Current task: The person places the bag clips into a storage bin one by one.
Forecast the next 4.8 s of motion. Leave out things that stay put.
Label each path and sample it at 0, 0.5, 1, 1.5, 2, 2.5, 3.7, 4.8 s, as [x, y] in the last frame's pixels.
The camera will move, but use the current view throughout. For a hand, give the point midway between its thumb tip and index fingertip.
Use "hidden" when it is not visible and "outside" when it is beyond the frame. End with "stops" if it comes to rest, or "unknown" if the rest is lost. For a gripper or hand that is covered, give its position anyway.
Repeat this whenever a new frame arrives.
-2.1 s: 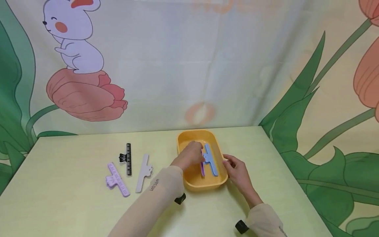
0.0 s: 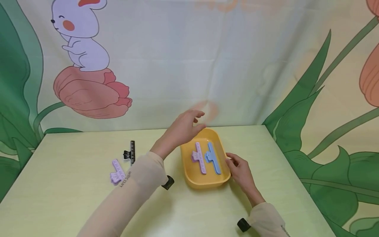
left hand: [200, 120] [192, 116] [178, 117] [159, 118] [142, 120] [124, 126] [114, 150] [119, 168]

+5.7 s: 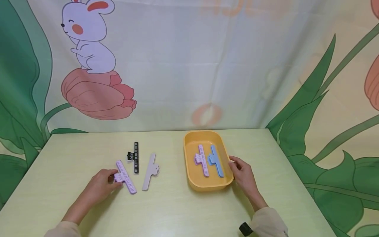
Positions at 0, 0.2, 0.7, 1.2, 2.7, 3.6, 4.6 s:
purple bag clip: [124, 176] [124, 177] [125, 177] [121, 178] [111, 164] [107, 153] [124, 145]
left hand: [124, 171] [124, 171] [124, 171] [122, 170] [115, 156] [112, 145] [129, 138]

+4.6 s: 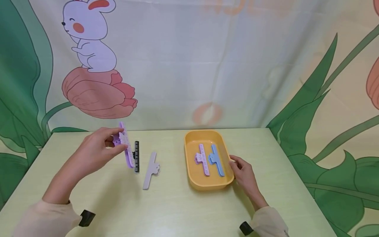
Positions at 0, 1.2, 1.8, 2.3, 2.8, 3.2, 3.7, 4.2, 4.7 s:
purple bag clip: [125, 144] [165, 143] [180, 144] [189, 147] [193, 151] [193, 154] [192, 157] [192, 163] [195, 164]
left hand: [129, 137] [165, 136] [179, 138] [188, 140] [191, 143] [191, 145] [191, 148] [192, 149] [190, 146]

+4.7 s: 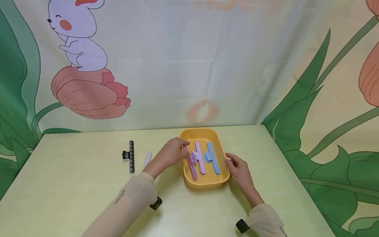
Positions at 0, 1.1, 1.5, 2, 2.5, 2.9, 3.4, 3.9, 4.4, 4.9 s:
black and white piano-pattern bag clip: [131, 156] [131, 156] [131, 156] [131, 156] [131, 156] [131, 156] [131, 156] [131, 156] [121, 158] [122, 157]
left hand: [185, 145] [171, 142] [164, 141] [151, 140] [139, 140] [130, 140] [126, 143] [127, 145] [129, 147] [129, 150]

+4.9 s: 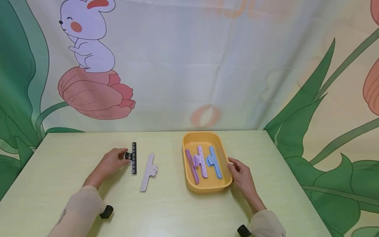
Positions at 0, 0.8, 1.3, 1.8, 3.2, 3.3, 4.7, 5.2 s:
black and white piano-pattern bag clip: [133, 158] [135, 158] [133, 159] [129, 160] [134, 152] [136, 151] [148, 150] [157, 150]
left hand: [131, 151] [132, 152] [131, 152] [129, 151] [135, 142] [136, 141] [150, 136] [158, 137]

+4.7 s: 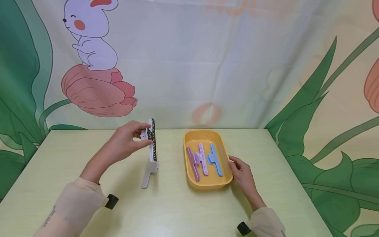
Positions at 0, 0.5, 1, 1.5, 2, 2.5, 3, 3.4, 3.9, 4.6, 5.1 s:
black and white piano-pattern bag clip: [152, 139] [160, 141] [172, 143] [183, 146] [194, 147] [202, 149] [210, 153] [216, 159] [219, 158] [221, 162] [220, 161]
left hand: [151, 133] [159, 135] [171, 137] [181, 139] [192, 141] [199, 142] [205, 144] [210, 146] [214, 146] [217, 146] [214, 143]

